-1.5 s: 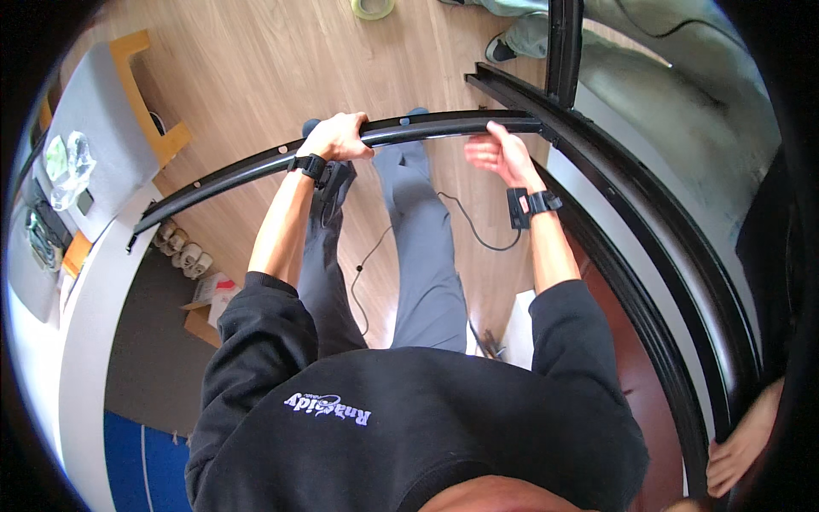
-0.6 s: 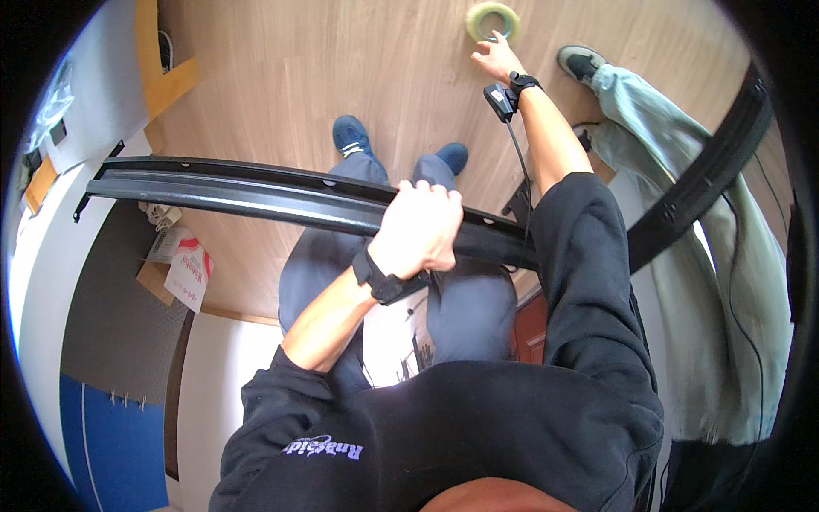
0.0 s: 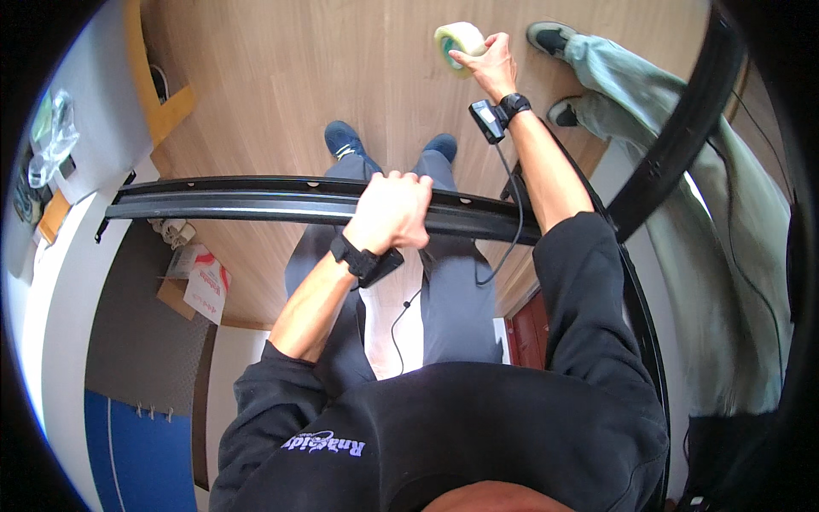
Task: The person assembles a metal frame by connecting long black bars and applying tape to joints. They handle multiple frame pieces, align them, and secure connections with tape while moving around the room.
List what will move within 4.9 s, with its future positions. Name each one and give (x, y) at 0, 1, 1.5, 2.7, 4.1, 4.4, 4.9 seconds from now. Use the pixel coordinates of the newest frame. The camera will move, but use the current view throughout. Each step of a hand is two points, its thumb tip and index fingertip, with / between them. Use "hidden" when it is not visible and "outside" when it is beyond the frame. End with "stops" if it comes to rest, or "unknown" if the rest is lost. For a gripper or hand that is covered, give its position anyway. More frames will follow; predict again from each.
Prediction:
roll of clear yellowish packing tape: (458, 47) (514, 196) (521, 174) (475, 164) (535, 170) (450, 184) (497, 167)
left hand: (412, 221)/(415, 195) (398, 206)/(400, 175) (401, 208)/(401, 177) (409, 188)/(402, 160) (416, 187)/(399, 141) (417, 189)/(400, 139) (417, 184)/(403, 133)
right hand: (452, 55)/(486, 45) (511, 216)/(503, 213) (524, 205)/(515, 202) (493, 177)/(488, 173) (525, 202)/(525, 181) (456, 173)/(455, 172) (508, 181)/(507, 172)

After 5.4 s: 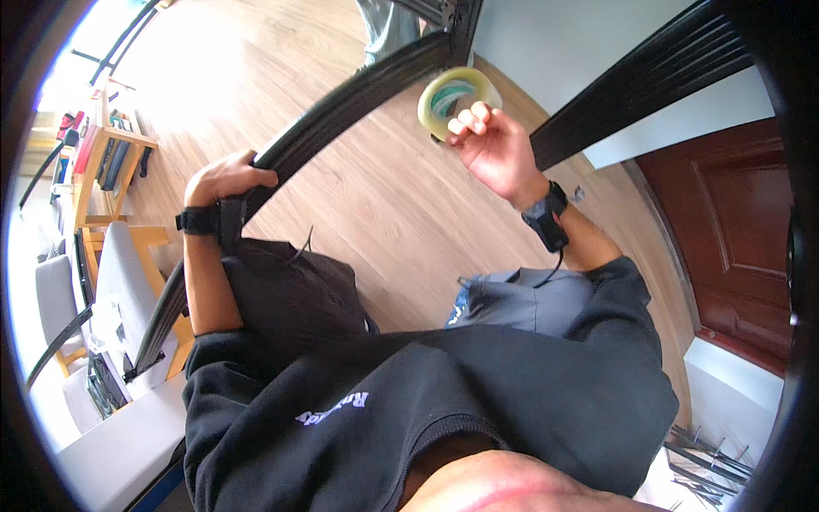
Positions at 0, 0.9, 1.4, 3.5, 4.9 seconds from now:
roll of clear yellowish packing tape: (458, 104) (430, 162) (457, 210) (460, 201) (426, 144)
left hand: (273, 178)/(254, 173) (269, 185)/(247, 173) (273, 183)/(255, 176) (279, 182)/(258, 176) (358, 117)/(330, 105)
right hand: (483, 117)/(488, 128) (452, 184)/(441, 166) (453, 207)/(458, 203) (449, 183)/(455, 184) (434, 174)/(431, 145)

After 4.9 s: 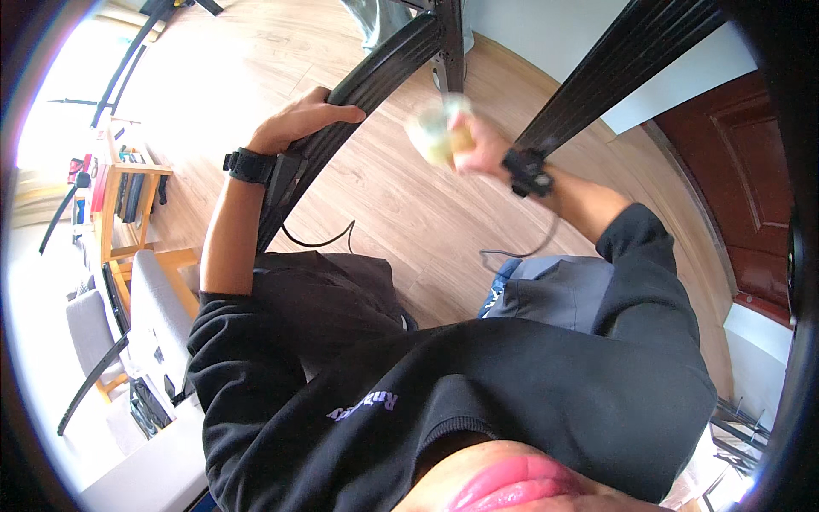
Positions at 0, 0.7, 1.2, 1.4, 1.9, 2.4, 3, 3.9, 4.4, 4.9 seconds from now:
roll of clear yellowish packing tape: (439, 129) (461, 150) (461, 179) (439, 88) (446, 116) (441, 98) (468, 118) (443, 98) (471, 189) (470, 180)
left hand: (361, 112)/(332, 105) (333, 151)/(306, 144) (330, 144)/(303, 132) (328, 145)/(302, 133) (327, 145)/(301, 132) (324, 145)/(299, 131) (324, 145)/(302, 131) (325, 145)/(304, 133) (329, 146)/(310, 137) (330, 152)/(310, 139)
right hand: (452, 159)/(444, 130) (457, 142)/(454, 138) (451, 155)/(451, 161) (454, 92)/(449, 89) (449, 106)/(446, 104) (452, 97)/(444, 91) (473, 101)/(467, 104) (462, 113)/(448, 118) (463, 174)/(464, 172) (461, 156)/(461, 158)

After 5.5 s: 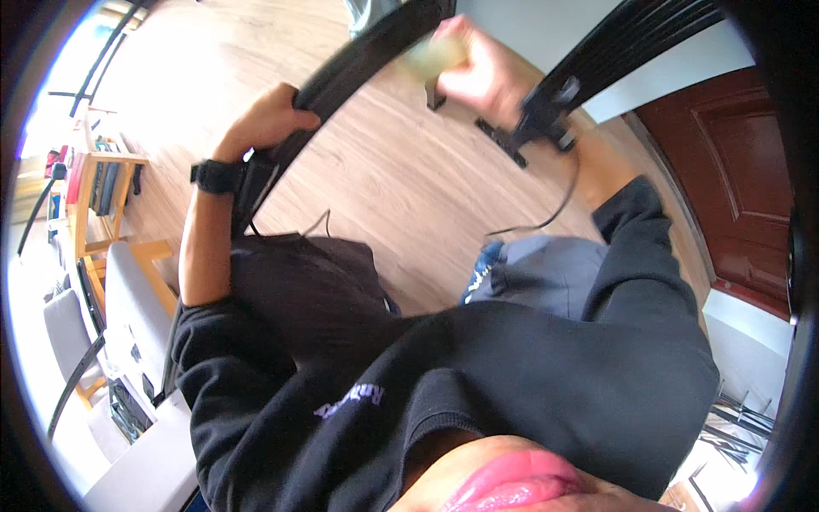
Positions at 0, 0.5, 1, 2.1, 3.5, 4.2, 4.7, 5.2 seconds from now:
roll of clear yellowish packing tape: (433, 56) (437, 131) (490, 193) (488, 196) (409, 70) (468, 152) (467, 163) (468, 162)
left hand: (315, 119)/(297, 111) (316, 118)/(298, 111) (316, 119)/(299, 108) (318, 118)/(301, 108) (311, 118)/(294, 114) (312, 121)/(294, 107) (301, 130)/(280, 113) (311, 136)/(297, 133)
right hand: (452, 86)/(445, 88) (453, 112)/(451, 112) (488, 173)/(492, 184) (472, 185)/(478, 182) (433, 89)/(420, 93) (482, 181)/(466, 156) (474, 183)/(472, 178) (470, 161)/(473, 160)

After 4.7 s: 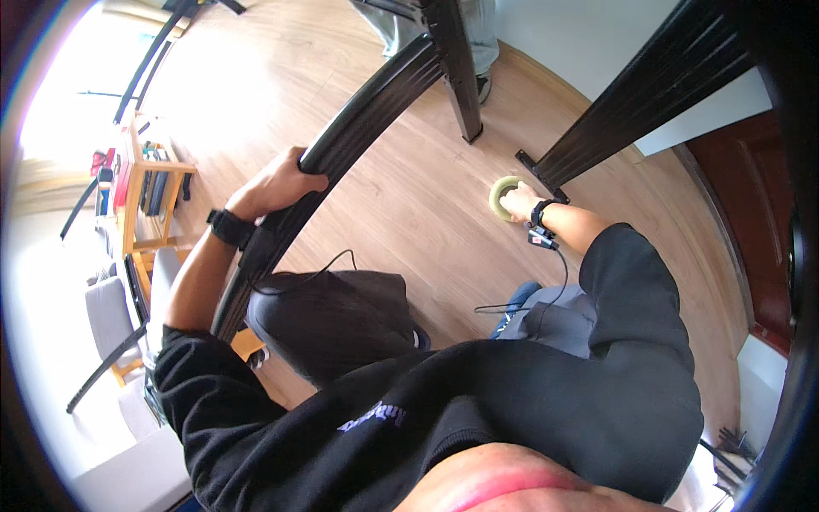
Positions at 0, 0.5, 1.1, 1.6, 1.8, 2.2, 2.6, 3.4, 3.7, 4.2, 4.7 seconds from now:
left hand: (325, 180)/(308, 157) (334, 187)/(325, 178) (344, 191)/(344, 167) (300, 211)/(287, 177) (223, 301)/(221, 275) (243, 464)/(244, 456) outside outside outside/(180, 511) (102, 441)/(104, 443) (83, 425)/(97, 436)
right hand: (515, 217)/(513, 212) (511, 197)/(514, 195) (520, 239)/(519, 224) (488, 223)/(486, 224) (488, 155)/(496, 174) (562, 264)/(573, 274) (554, 323)/(544, 320) (163, 379)/(192, 353) (76, 283)/(89, 288) (39, 282)/(42, 283) unknown

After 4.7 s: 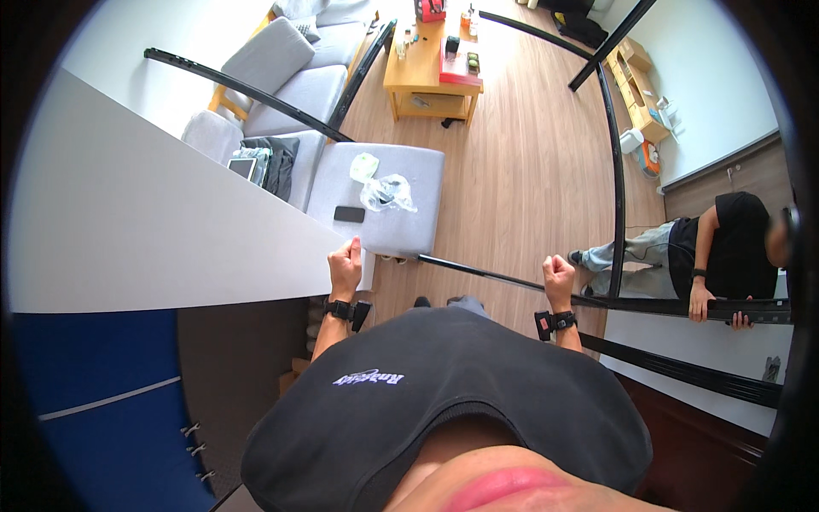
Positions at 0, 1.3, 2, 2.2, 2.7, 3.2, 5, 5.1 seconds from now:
left hand: (358, 237)/(355, 255) (445, 224)/(432, 228) (488, 193)/(478, 192) (523, 189)/(515, 187) (604, 228)/(601, 225) (593, 267)/(589, 261) (436, 69)/(430, 75) (441, 62)/(435, 67)
right hand: (548, 257)/(552, 274) (633, 228)/(630, 235) (650, 282)/(645, 293) (654, 304)/(646, 315) (611, 390)/(605, 392) (578, 445)/(567, 448) (641, 91)/(643, 98) (638, 86)/(640, 93)

